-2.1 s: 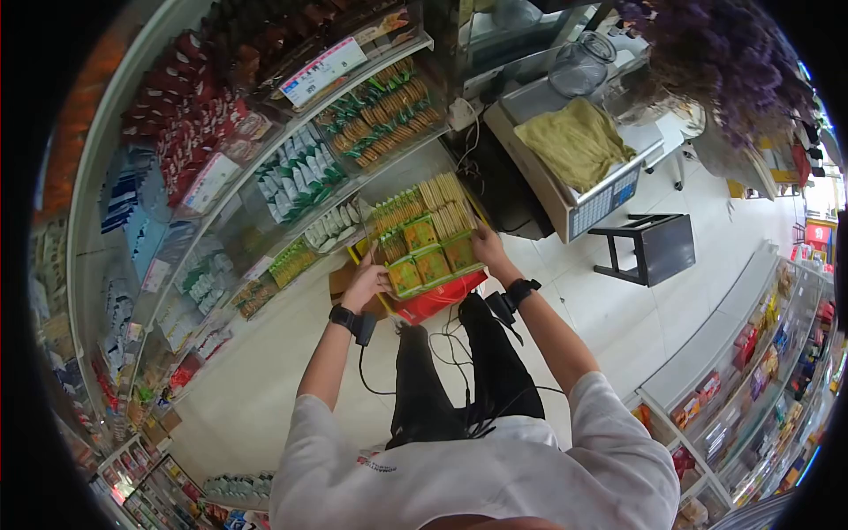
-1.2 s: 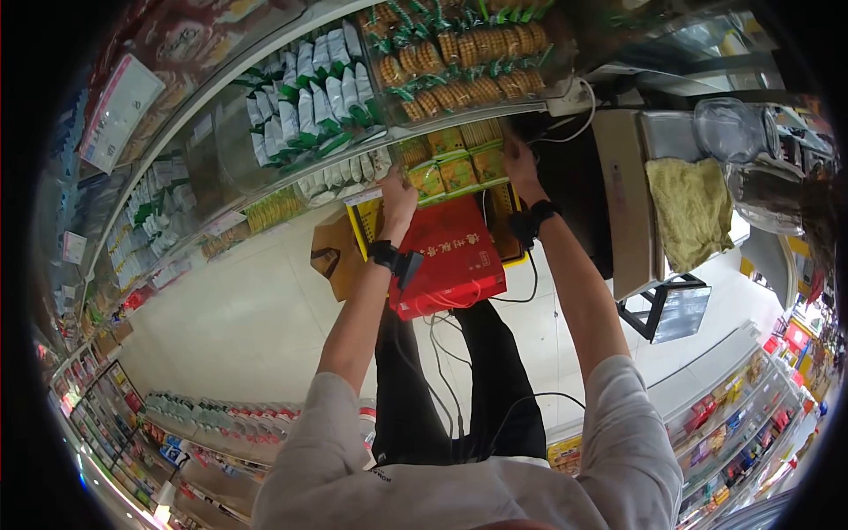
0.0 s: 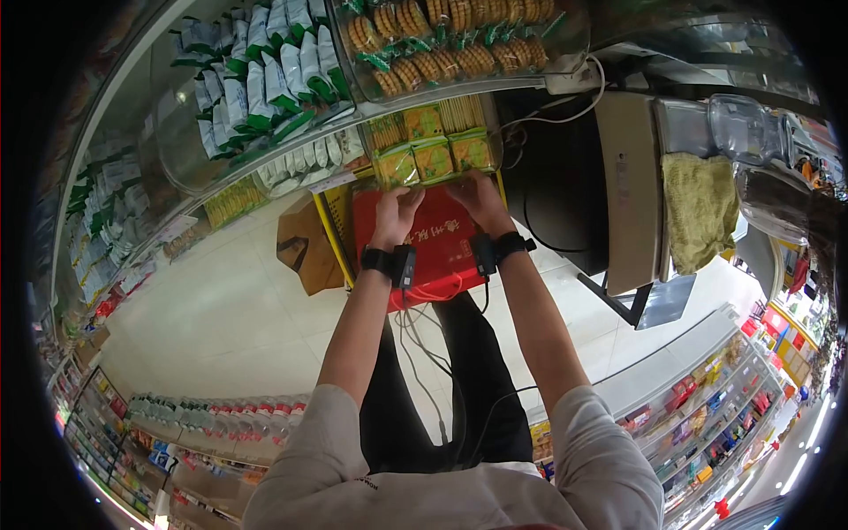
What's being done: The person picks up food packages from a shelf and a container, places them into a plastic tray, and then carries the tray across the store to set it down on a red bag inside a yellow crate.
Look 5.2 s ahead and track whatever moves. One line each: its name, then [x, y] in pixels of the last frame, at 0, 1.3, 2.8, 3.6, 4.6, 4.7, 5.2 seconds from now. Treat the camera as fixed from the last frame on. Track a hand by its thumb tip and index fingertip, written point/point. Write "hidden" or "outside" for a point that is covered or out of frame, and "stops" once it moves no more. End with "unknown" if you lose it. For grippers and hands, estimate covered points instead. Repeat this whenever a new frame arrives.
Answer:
clear plastic tray of green-yellow cracker packets: [429, 135] [425, 131] [418, 143] [417, 149] [427, 129] [425, 129] [422, 140]
left hand: [403, 187]/[406, 180] [399, 179]/[405, 167] [404, 196]/[409, 186] [405, 206]/[408, 189] [419, 169]/[429, 157] [417, 169]/[429, 157] [420, 188]/[424, 170]
right hand: [458, 177]/[457, 169] [453, 167]/[446, 158] [458, 69]/[463, 58] [462, 83]/[462, 69] [484, 81]/[478, 66] [484, 86]/[479, 75] [503, 118]/[497, 110]

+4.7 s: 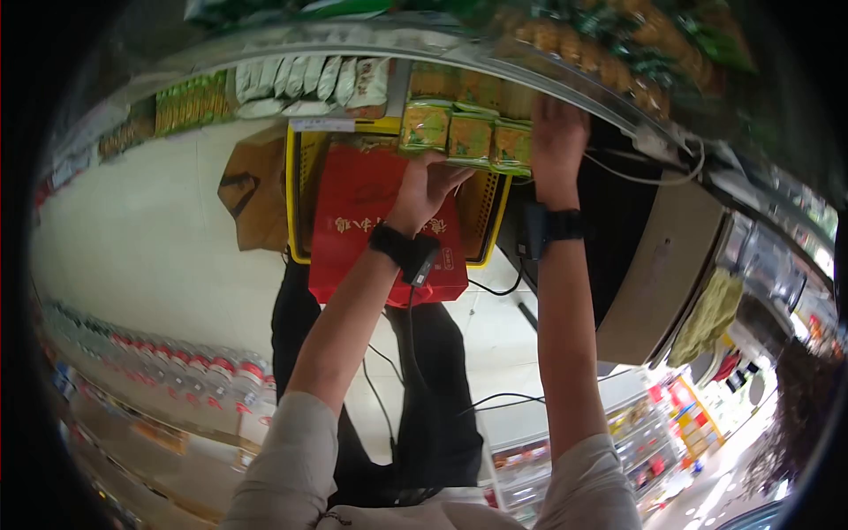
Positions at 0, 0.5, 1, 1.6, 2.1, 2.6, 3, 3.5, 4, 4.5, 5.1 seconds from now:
clear plastic tray of green-yellow cracker packets: [472, 109] [460, 119] [456, 121] [444, 122] [473, 145] [452, 156] [463, 166] [460, 183] [465, 188] [467, 177] [468, 181]
yellow plastic bag: hidden [554, 116] [540, 114] [537, 121] hidden hidden hidden [545, 40] stops
left hand: [440, 152]/[458, 143] [436, 176]/[443, 154] [436, 168]/[448, 148] [425, 177]/[433, 158] [429, 209]/[441, 187] [421, 229]/[434, 211] [420, 230]/[431, 217] [408, 216]/[420, 217] [504, 196]/[510, 189] [564, 98]/[565, 89] [540, 68]/[520, 68]
right hand: [574, 100]/[573, 85] [573, 143]/[569, 131] [557, 183]/[543, 163] [548, 183]/[579, 183] [531, 167]/[551, 153] [517, 192]/[527, 178] [507, 239]/[522, 231] [462, 242]/[481, 241] [445, 236]/[474, 235] [441, 233]/[461, 226] [438, 235]/[459, 228]

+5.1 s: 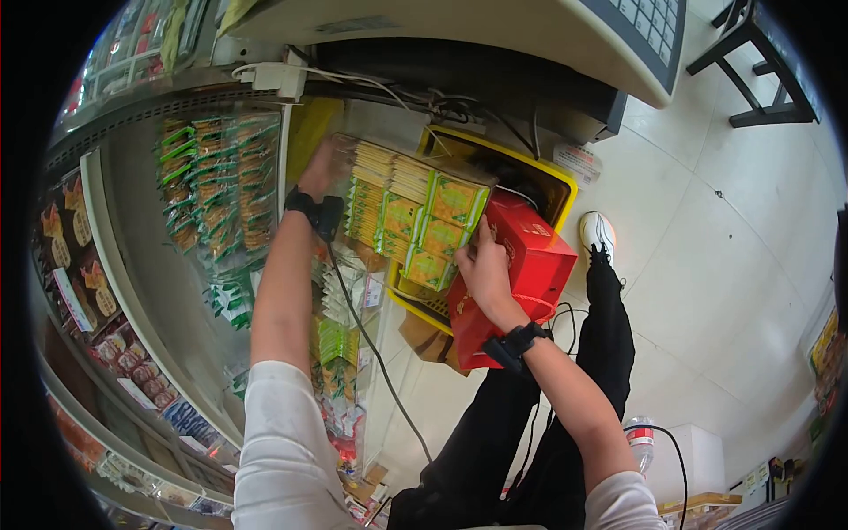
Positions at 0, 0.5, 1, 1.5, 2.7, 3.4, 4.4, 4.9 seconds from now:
clear plastic tray of green-yellow cracker packets: [411, 212] [409, 207] [406, 212] [401, 210] [394, 202] [398, 202] [396, 197] [369, 182]
yellow plastic bag: [313, 129] [316, 131] [312, 136] [316, 137] [318, 137] [309, 138] [313, 147] hidden
left hand: [335, 133]/[350, 138] [338, 155]/[348, 155] [317, 166]/[319, 166] [316, 168]/[303, 170] [315, 171]/[329, 164] [310, 172]/[300, 165] [321, 231]/[304, 223] [387, 282]/[364, 254]
right hand: [463, 251]/[485, 217] [462, 249]/[485, 213] [463, 247]/[483, 211] [459, 243]/[479, 209] [456, 235]/[474, 202] [450, 238]/[479, 200] [452, 240]/[474, 201] [419, 230]/[448, 190]

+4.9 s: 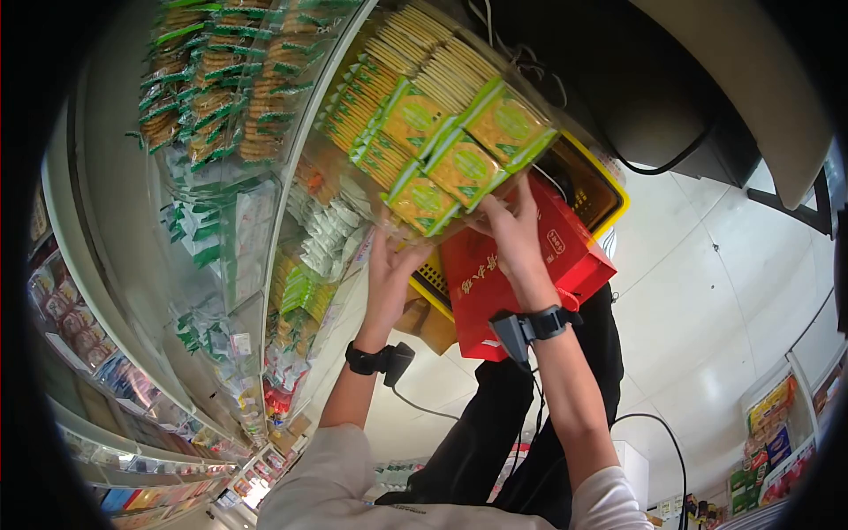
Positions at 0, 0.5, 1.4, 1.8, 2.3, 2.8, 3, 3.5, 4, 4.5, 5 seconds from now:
clear plastic tray of green-yellow cracker packets: [431, 117] [389, 100] [387, 114] [389, 122] [389, 122] [389, 122] [389, 122] [389, 122] hidden hidden hidden
left hand: [418, 243]/[390, 201] [413, 233]/[392, 204] [430, 324]/[432, 296] [313, 487]/[309, 492] unknown
right hand: [478, 193]/[512, 158] [416, 144]/[460, 113] [418, 149]/[465, 120] [451, 257]/[448, 251] unknown

